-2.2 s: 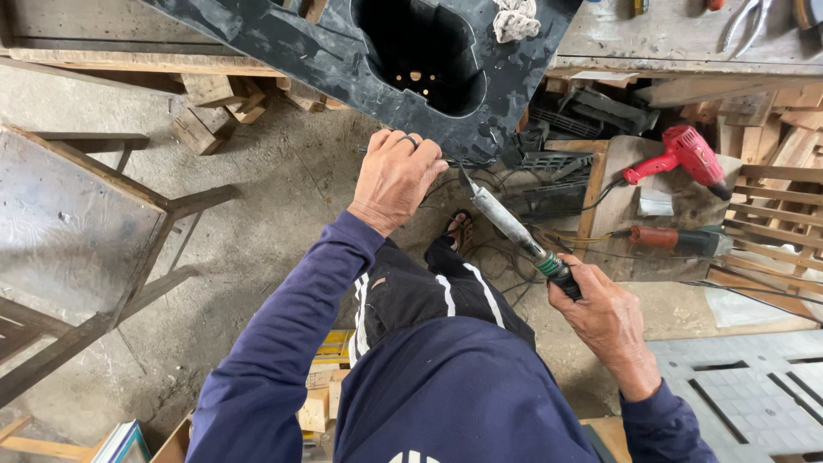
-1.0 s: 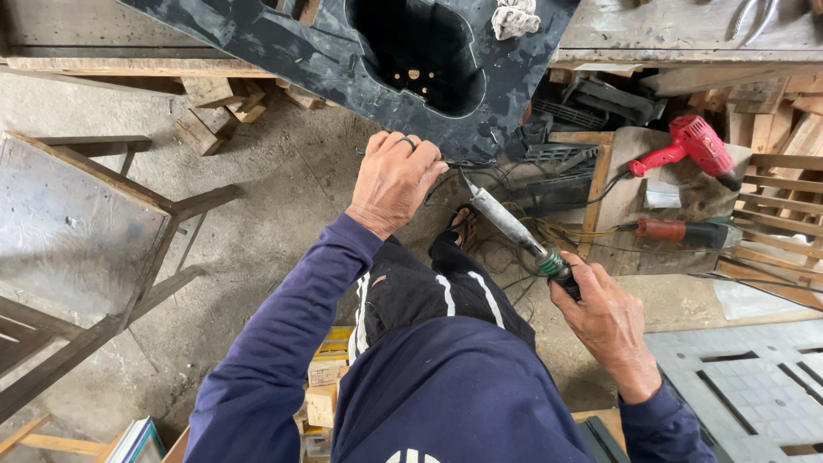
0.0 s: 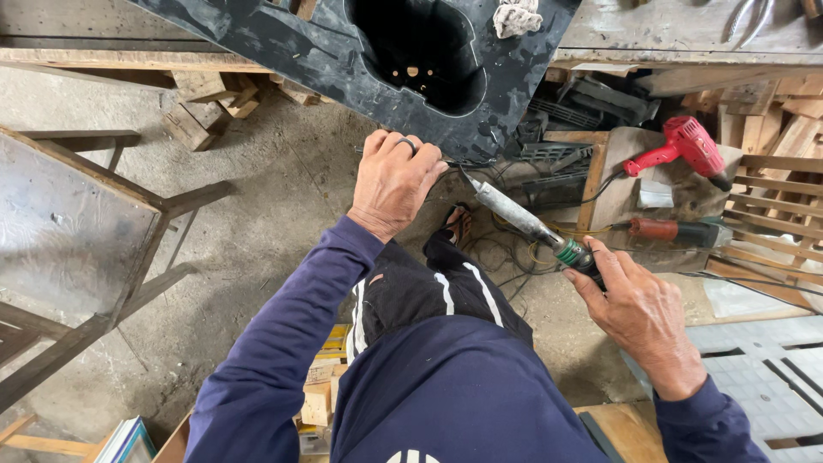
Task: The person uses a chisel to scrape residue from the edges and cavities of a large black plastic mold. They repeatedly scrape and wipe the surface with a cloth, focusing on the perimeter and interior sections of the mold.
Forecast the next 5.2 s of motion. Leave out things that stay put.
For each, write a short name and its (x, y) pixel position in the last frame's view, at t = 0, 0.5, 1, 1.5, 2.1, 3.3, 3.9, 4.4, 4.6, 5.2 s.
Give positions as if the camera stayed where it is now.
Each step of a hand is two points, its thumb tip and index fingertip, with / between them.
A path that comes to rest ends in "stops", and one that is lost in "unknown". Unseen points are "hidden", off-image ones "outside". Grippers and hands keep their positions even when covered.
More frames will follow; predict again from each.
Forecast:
soldering iron with green handle: (540, 231) (547, 228) (553, 216) (554, 210) (535, 230) (536, 222) (537, 226) (538, 229) (541, 225) (546, 220)
left hand: (444, 167)/(432, 161) (443, 166)/(439, 142) (443, 164)/(432, 157) stops
right hand: (570, 274)/(590, 239) (580, 270)/(600, 238) (597, 258)/(613, 225) (600, 251)/(610, 224) (560, 272)/(575, 247) (567, 263)/(587, 235) (567, 268)/(586, 240) (579, 282)/(607, 260) (583, 279)/(617, 263) (592, 270)/(626, 254)

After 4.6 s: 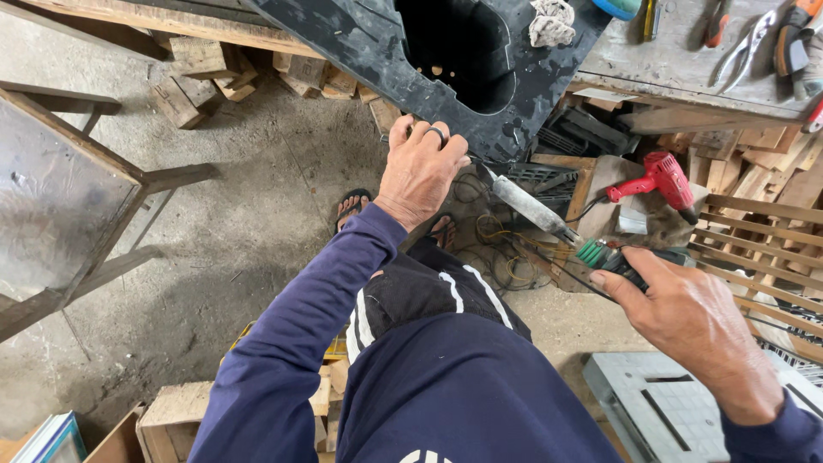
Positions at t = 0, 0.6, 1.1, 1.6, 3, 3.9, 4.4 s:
soldering iron with green handle: (556, 226) (561, 222) (568, 217) stops
right hand: (593, 279)/(624, 267) (604, 271)/(634, 259) (619, 265)/(643, 257) (629, 262)/(647, 250) (625, 251)/(636, 242) (634, 259)/(649, 248) (629, 259)/(650, 249)

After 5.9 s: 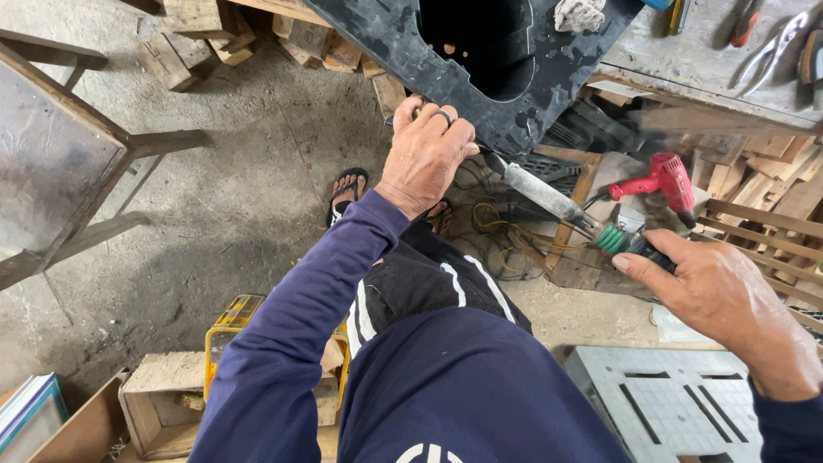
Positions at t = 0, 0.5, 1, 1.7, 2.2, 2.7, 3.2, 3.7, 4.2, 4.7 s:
soldering iron with green handle: (574, 213) (570, 221) (579, 213) (586, 211) (565, 222) (541, 229) (535, 223) (634, 231) (673, 189) (689, 153)
black plastic strip: hidden hidden (480, 150) (474, 148) (475, 146) (476, 148) (488, 124) (595, 198) (661, 72) (791, 37)
left hand: (477, 149)/(466, 138) (477, 148)/(468, 142) (474, 152)/(468, 143) (466, 152)/(469, 142) (468, 151)/(467, 143) (467, 149)/(465, 145) (477, 125)/(472, 114) (582, 204)/(589, 192) (661, 72)/(654, 66) (736, 123)/(734, 110)
right hand: (615, 261)/(643, 250) (609, 277)/(639, 262) (634, 267)/(663, 256) (644, 261)/(673, 251) (603, 272)/(623, 259) (557, 267)/(577, 259) (554, 261)/(572, 258) (581, 270)/(585, 257) (632, 219)/(628, 213) (654, 194)/(654, 182)

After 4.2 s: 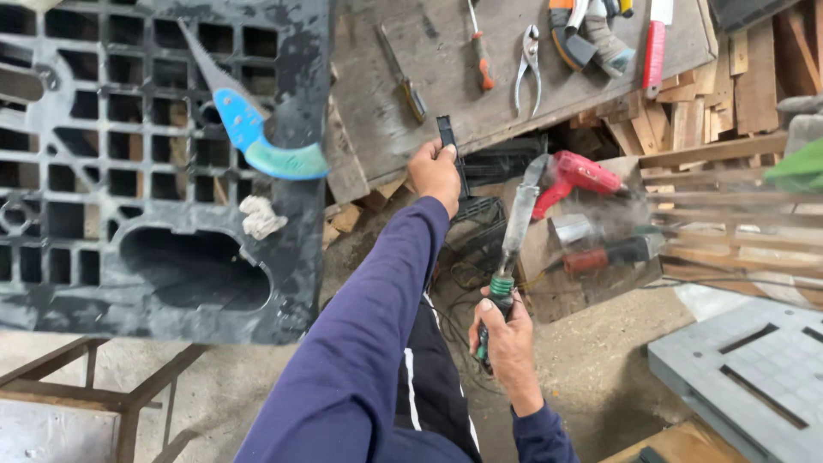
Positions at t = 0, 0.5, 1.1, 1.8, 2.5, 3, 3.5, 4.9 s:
soldering iron with green handle: (511, 251) (496, 217) (365, 348) (263, 428) (250, 419) (249, 416) (246, 416) (282, 430)
black plastic strip: (450, 149) (465, 120) hidden hidden hidden hidden hidden hidden
left hand: (452, 146)/(449, 142) (471, 210)/(471, 193) (251, 329)/(256, 316) (253, 321)/(269, 319) (256, 318)/(270, 316) (302, 388)/(304, 351) (316, 387)/(304, 321) (296, 374)/(290, 332)
right hand: (485, 302)/(486, 292) (483, 275)/(484, 257) (317, 406)/(333, 385) outside/(258, 460) outside/(242, 451) outside/(241, 448) outside/(235, 446) outside/(258, 462)

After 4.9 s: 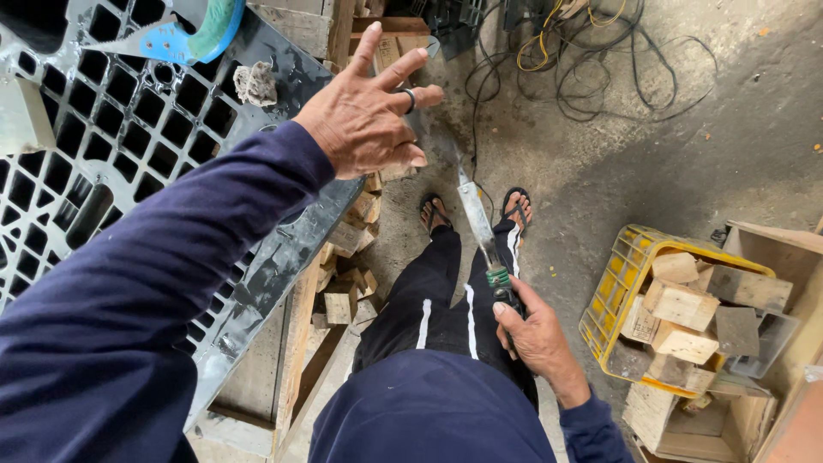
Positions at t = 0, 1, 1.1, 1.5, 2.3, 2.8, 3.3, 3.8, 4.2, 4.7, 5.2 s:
soldering iron with green handle: (486, 242) (443, 238) (444, 234) (452, 225) (478, 205) (495, 209) (484, 227) (513, 235) (492, 235) (487, 236) (462, 262)
left hand: (419, 162)/(384, 149) (378, 150)/(373, 51) (378, 151)/(374, 48) (380, 152)/(377, 49) (396, 163)/(391, 61) (388, 146)/(393, 73) (392, 148)/(407, 76) (389, 153)/(384, 105) (385, 160)/(385, 135) (376, 166)/(369, 160) (383, 215)/(390, 151)
right hand: (496, 309)/(500, 280) (466, 296)/(473, 257) (466, 294)/(470, 257) (480, 278)/(485, 240) (518, 251)/(512, 209) (524, 261)/(522, 225) (491, 287)/(499, 258) (510, 299)/(518, 270) (488, 310)/(501, 266) (484, 308)/(485, 268) (472, 322)/(472, 286)

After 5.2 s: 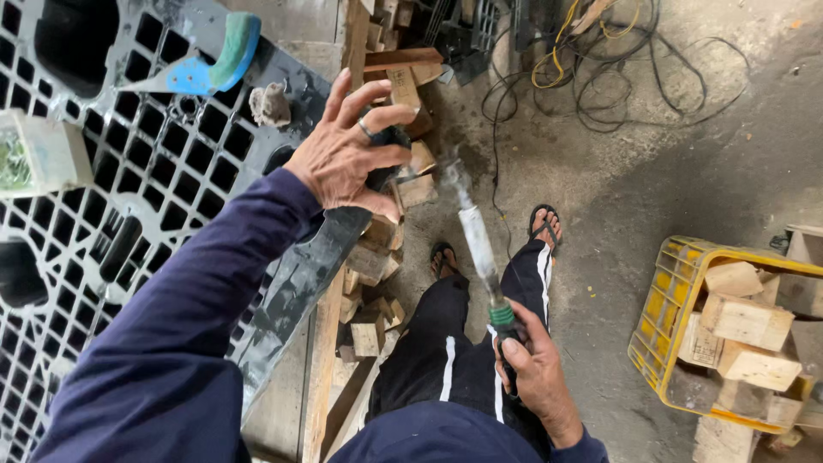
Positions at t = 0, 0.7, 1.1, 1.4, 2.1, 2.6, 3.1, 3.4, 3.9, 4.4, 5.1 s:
soldering iron with green handle: (489, 277) (452, 266) (474, 262) (483, 261) (496, 273) (445, 269) (466, 274) (465, 276) (445, 259) stops
crumpled white cloth: (270, 104) (270, 104) (278, 107) (390, 137) (408, 156) (406, 152) (412, 157) (411, 153) (415, 155) (414, 152) (420, 148)
left hand: (399, 226)/(404, 161) (400, 232)/(402, 165) (275, 130)/(274, 92) (374, 143)/(389, 128) (377, 151)/(419, 163) (364, 151)/(420, 171) (374, 159)/(400, 170) (382, 157)/(395, 164) (385, 152)/(412, 163) (384, 154)/(406, 163) (386, 156)/(405, 161)
right hand: (504, 341)/(502, 302) (467, 327)/(475, 291) (488, 324)/(496, 289) (488, 321)/(497, 286) (498, 335)/(510, 298) (462, 328)/(469, 291) (477, 331)/(488, 294) (477, 333)/(486, 297) (461, 315)/(469, 278) (456, 314)/(466, 273) (455, 307)/(467, 268)

